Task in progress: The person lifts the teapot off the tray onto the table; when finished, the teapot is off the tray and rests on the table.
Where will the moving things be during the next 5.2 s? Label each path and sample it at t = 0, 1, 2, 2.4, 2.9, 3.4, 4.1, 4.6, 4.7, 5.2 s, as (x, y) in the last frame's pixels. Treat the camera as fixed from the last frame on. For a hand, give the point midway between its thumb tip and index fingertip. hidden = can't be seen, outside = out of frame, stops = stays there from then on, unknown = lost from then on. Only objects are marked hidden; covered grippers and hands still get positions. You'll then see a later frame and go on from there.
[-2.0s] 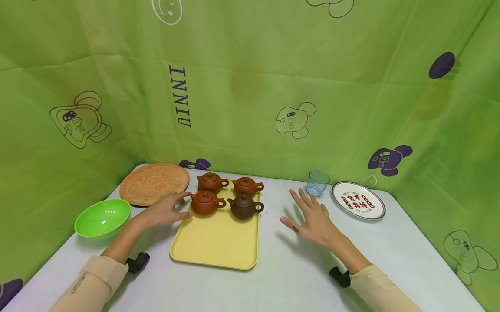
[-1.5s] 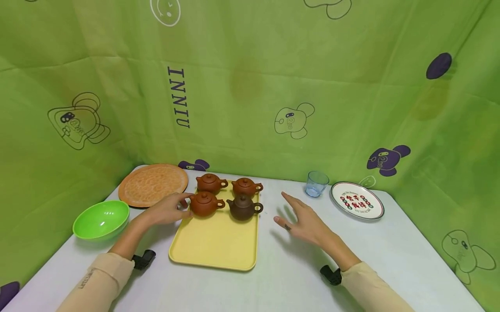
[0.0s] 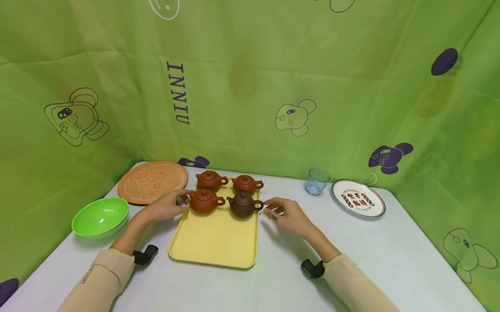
dark brown clay teapot: (242, 205) (242, 204) (243, 205) (243, 205) (243, 204) (246, 201) (266, 195) (276, 194) (278, 194) (281, 196)
right hand: (263, 209) (258, 208) (257, 205) (257, 205) (258, 204) (263, 202) (283, 195) (293, 195) (295, 196) (297, 197)

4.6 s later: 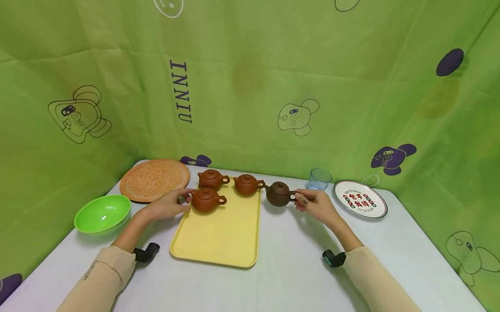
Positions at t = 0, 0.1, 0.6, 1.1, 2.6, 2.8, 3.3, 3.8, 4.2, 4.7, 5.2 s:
right hand: (295, 195) (297, 196) (299, 197) (300, 197) (298, 195) (300, 194) (299, 193) (287, 194) (270, 199) (251, 196) (237, 194)

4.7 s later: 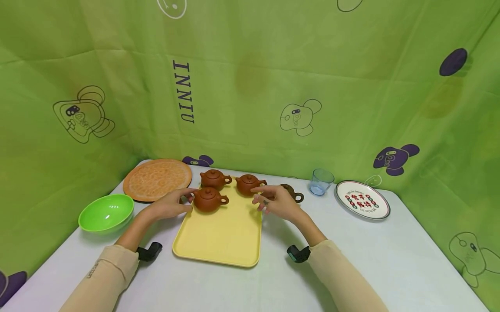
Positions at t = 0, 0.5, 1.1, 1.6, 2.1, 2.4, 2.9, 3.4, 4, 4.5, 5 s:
red clay teapot: (207, 199) (207, 199) (207, 199) (207, 199) (208, 199) (207, 199) (207, 199) (208, 200) (209, 202) (214, 203) (220, 201)
right hand: (253, 196) (239, 193) (231, 192) (228, 195) (222, 200) (222, 200) (221, 198) (221, 199) (223, 199) (229, 199) (235, 198)

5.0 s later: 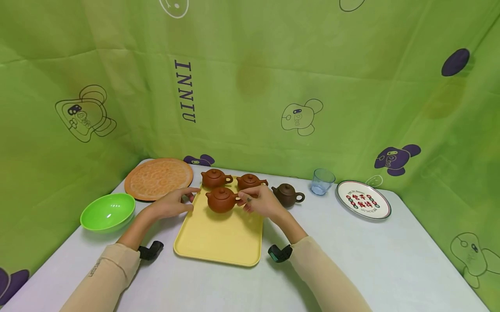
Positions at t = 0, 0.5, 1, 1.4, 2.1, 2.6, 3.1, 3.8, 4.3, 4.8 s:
red clay teapot: (221, 200) (229, 202) (243, 203) (257, 203) (278, 210) (290, 213) (306, 213) (319, 209) (320, 206) (320, 205)
right hand: (236, 197) (245, 199) (259, 200) (272, 202) (295, 209) (307, 212) (323, 212) (336, 209) (338, 207) (337, 205)

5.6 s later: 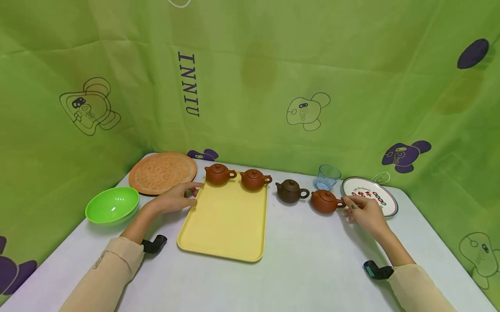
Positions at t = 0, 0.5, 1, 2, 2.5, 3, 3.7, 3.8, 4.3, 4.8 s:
right hand: (345, 199) (344, 193) (322, 186) (282, 178) (271, 176) (268, 174) (266, 177) stops

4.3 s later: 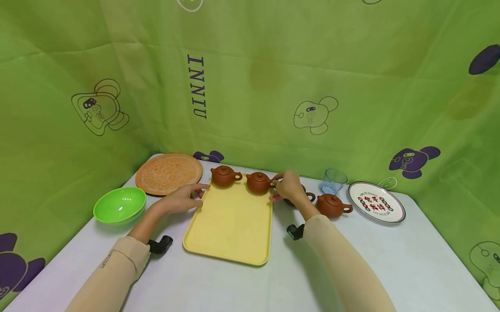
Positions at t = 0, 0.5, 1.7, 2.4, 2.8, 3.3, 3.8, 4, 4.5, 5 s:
red clay teapot: (259, 183) (258, 183) (253, 182) (261, 191) (271, 194) (283, 204) (292, 212) (296, 214) stops
right hand: (272, 181) (272, 183) (268, 181) (277, 190) (289, 194) (302, 203) (311, 211) (313, 214) stops

